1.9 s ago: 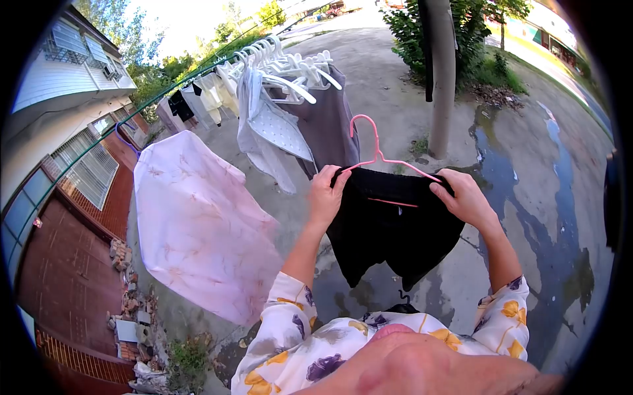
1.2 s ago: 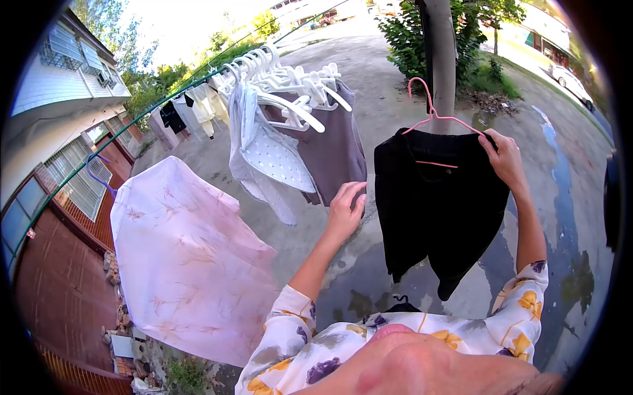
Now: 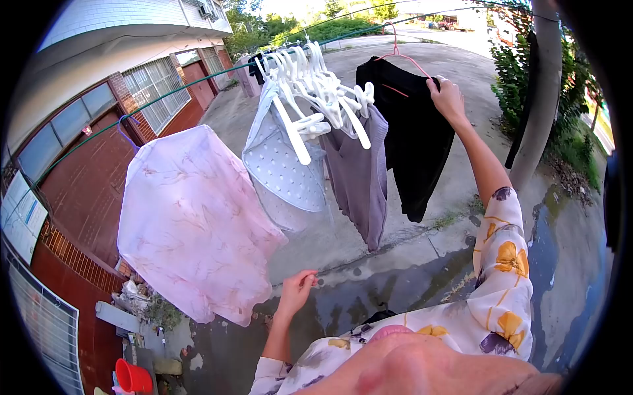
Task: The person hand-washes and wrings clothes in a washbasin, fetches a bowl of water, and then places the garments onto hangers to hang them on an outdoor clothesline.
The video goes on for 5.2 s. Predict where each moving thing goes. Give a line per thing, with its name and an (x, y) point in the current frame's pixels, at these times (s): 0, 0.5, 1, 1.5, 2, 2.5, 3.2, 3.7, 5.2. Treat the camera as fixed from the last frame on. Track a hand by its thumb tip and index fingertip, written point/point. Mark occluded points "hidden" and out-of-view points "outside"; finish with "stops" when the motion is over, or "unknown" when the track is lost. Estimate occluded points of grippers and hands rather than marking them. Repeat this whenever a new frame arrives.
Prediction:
black pants on pink hanger: (415, 128) (413, 152) (388, 190) stops
pink patterned shirt on purple hanger: (198, 222) (198, 222) (198, 222) (198, 222) (196, 217) (183, 209) (176, 204) (187, 227) (189, 258)
gray-purple top on white hanger: (358, 173) (358, 173) (358, 173) (358, 173) (358, 173) (358, 173) (358, 173) (357, 178) (395, 277)
left hand: (311, 276)/(314, 273) (306, 293)/(310, 287) (260, 350)/(259, 351) (90, 263)/(97, 257) (135, 152)/(133, 162) (123, 136)/(121, 143) (98, 131)/(101, 142) (108, 153)/(110, 162) (121, 209)/(123, 215)
right hand: (429, 80)/(434, 80) (432, 95)/(437, 77) (372, 237)/(372, 238) (223, 263)/(227, 259) (250, 262)/(252, 263) (278, 241)/(277, 242) (345, 91)/(350, 101) (347, 90)/(344, 93) (406, 260)/(401, 250)

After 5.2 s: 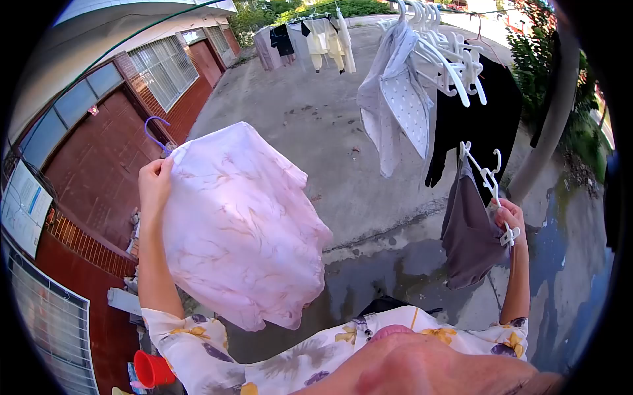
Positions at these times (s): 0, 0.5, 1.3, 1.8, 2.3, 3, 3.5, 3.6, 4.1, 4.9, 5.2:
pink patterned shirt on purple hanger: (245, 225) (190, 217) (193, 147) (219, 104) (230, 85) (236, 67) (241, 57) (241, 55) (248, 49) stops
gray-purple top on white hanger: (473, 232) (392, 277) (281, 126) (273, 84) (265, 71) (255, 57) (257, 48) stops
left hand: (169, 158)/(169, 169) (152, 173)/(152, 180) (170, 124)/(169, 130) (205, 89)/(204, 93) (216, 73)/(215, 76) (230, 56)/(228, 58) (236, 44)/(235, 46) (237, 41)/(236, 43) (243, 33)/(242, 32) (246, 37)/(245, 36) (246, 37)/(246, 37)
right hand: (499, 209)/(492, 200) (418, 273)/(416, 263) (284, 114)/(284, 112) (275, 72)/(275, 72) (265, 62)/(265, 63) (256, 47)/(255, 48) (255, 39)/(255, 39) (256, 37)/(256, 38) (259, 33)/(261, 33) (257, 33)/(257, 33) (257, 37)/(257, 37)

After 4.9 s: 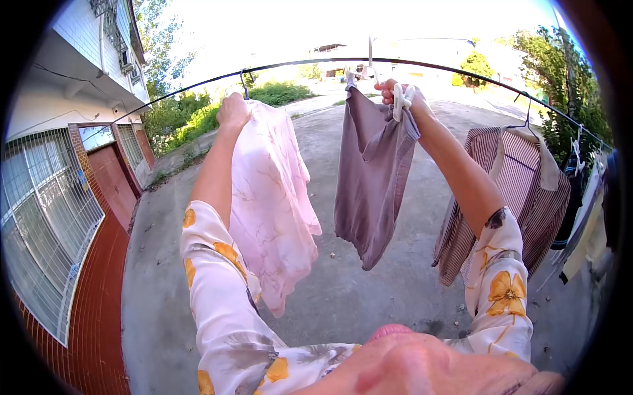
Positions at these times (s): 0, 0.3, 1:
pink patterned shirt on purple hanger: (275, 196) (271, 201) (356, 214)
gray-purple top on white hanger: (373, 173) (365, 176) (433, 202)
left hand: (245, 106)/(240, 103) (245, 110)/(238, 110) (464, 337)/(476, 322)
right hand: (380, 81)/(375, 87) (365, 112)/(361, 116) (518, 261)/(513, 249)

